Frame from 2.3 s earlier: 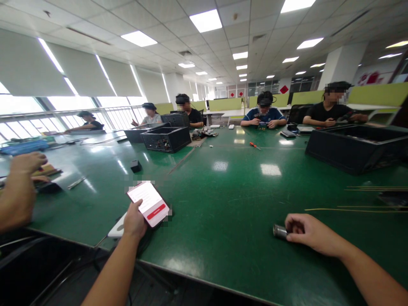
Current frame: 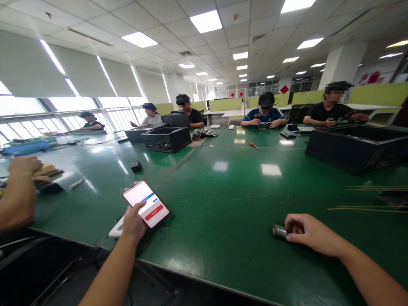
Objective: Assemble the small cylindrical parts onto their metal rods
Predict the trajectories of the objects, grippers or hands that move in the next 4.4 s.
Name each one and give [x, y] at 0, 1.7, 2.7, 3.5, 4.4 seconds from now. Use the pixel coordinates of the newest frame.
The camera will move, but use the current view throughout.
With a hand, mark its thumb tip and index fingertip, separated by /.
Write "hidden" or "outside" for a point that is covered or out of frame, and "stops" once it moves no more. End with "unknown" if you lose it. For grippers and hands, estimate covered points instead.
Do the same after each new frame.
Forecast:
smartphone: [147, 203] [149, 212] stops
metal rod with cylindrical head: [280, 231] [280, 231] [264, 218] stops
right hand: [287, 238]/[287, 234] [288, 238]/[287, 234] [272, 222]/[269, 223] [277, 226]/[275, 226] [280, 226]/[278, 225]

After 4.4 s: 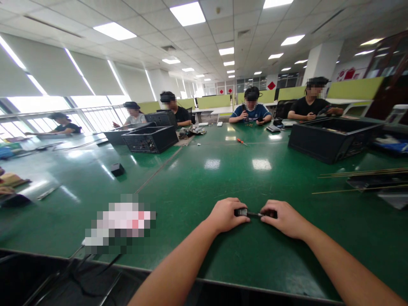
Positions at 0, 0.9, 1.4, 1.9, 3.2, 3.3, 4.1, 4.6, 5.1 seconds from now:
metal rod with cylindrical head: [244, 212] [170, 214] [174, 216] [174, 216] [167, 218] [169, 218] [171, 225] [173, 225] [239, 209]
small dark metal ring: hidden [265, 210] [252, 211] [233, 211] hidden hidden hidden hidden hidden
left hand: [250, 222]/[249, 211] [173, 219]/[171, 210] [282, 241]/[287, 225] [234, 216]/[232, 212] [175, 218]/[172, 216] [177, 221]/[173, 216] [177, 230]/[178, 225] [178, 231]/[177, 221] [242, 220]/[247, 204]
right hand: [262, 218]/[260, 217] [264, 218]/[261, 215] [275, 234]/[268, 225] [270, 230]/[263, 226] [270, 240]/[262, 234] [271, 241]/[263, 235] [287, 240]/[276, 240] [282, 242]/[273, 239] [260, 227]/[251, 202]

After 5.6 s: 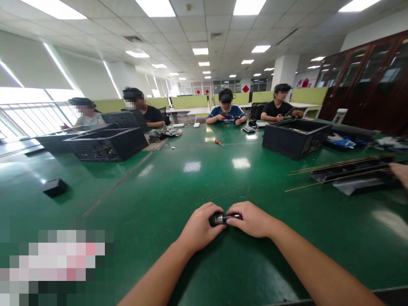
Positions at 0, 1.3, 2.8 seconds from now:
metal rod with cylindrical head: [219, 219] [216, 218] [206, 207]
left hand: [222, 226]/[225, 217] [219, 225]/[222, 214] [208, 215]/[209, 205]
right hand: [227, 222]/[226, 223] [231, 220]/[230, 219] [241, 216]/[238, 213]

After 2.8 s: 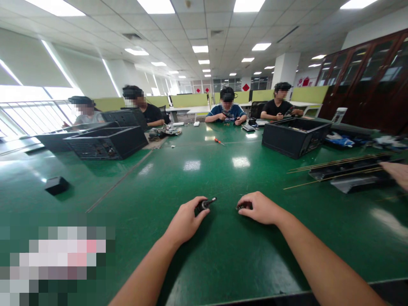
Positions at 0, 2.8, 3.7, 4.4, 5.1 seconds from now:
metal rod with cylindrical head: [205, 204] [144, 232] [224, 213] stops
left hand: [207, 212]/[208, 202] [157, 236]/[158, 226] [227, 217]/[233, 209] [228, 220]/[232, 211] [225, 219]/[230, 209]
right hand: [240, 213]/[236, 211] [237, 225]/[226, 211] [231, 218]/[231, 214] stops

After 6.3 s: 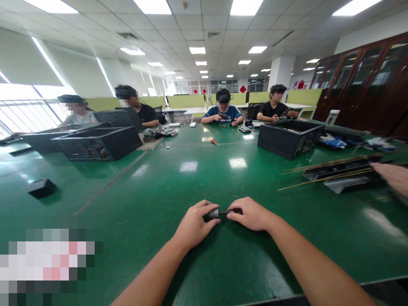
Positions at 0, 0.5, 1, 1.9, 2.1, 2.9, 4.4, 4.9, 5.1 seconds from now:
metal rod with cylindrical head: [215, 213] [214, 213] [214, 212] [205, 204] [168, 211] [118, 256] [118, 256] [122, 255] [174, 235]
small dark metal ring: hidden hidden hidden [238, 204] [238, 203] [236, 225] hidden hidden hidden
left hand: [218, 220]/[222, 209] [216, 219]/[221, 209] [216, 219]/[221, 208] [207, 210]/[207, 201] [174, 217]/[171, 212] [238, 233]/[242, 221] unknown
right hand: [228, 217]/[228, 217] [229, 216]/[229, 217] [230, 215]/[229, 216] [235, 212]/[233, 211] [236, 209]/[233, 208] [238, 232]/[237, 239] [237, 243]/[220, 227] [237, 244]/[220, 227] [233, 234]/[220, 216]

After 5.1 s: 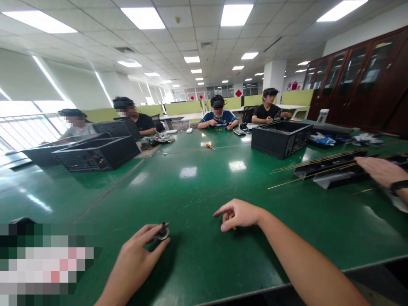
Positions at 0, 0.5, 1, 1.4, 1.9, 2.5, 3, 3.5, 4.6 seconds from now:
metal rod with cylindrical head: [162, 233] [209, 213] [205, 217] stops
left hand: [169, 239]/[170, 229] [211, 221]/[219, 210] [214, 222]/[219, 212] [213, 224]/[219, 210] [212, 223]/[218, 211] stops
right hand: [223, 233]/[213, 217] [221, 228]/[217, 215] [218, 221]/[221, 220] [218, 218]/[219, 222] [220, 218]/[220, 219] [221, 217]/[221, 219] [224, 216]/[223, 219] [225, 216]/[225, 218] [227, 215]/[226, 216]

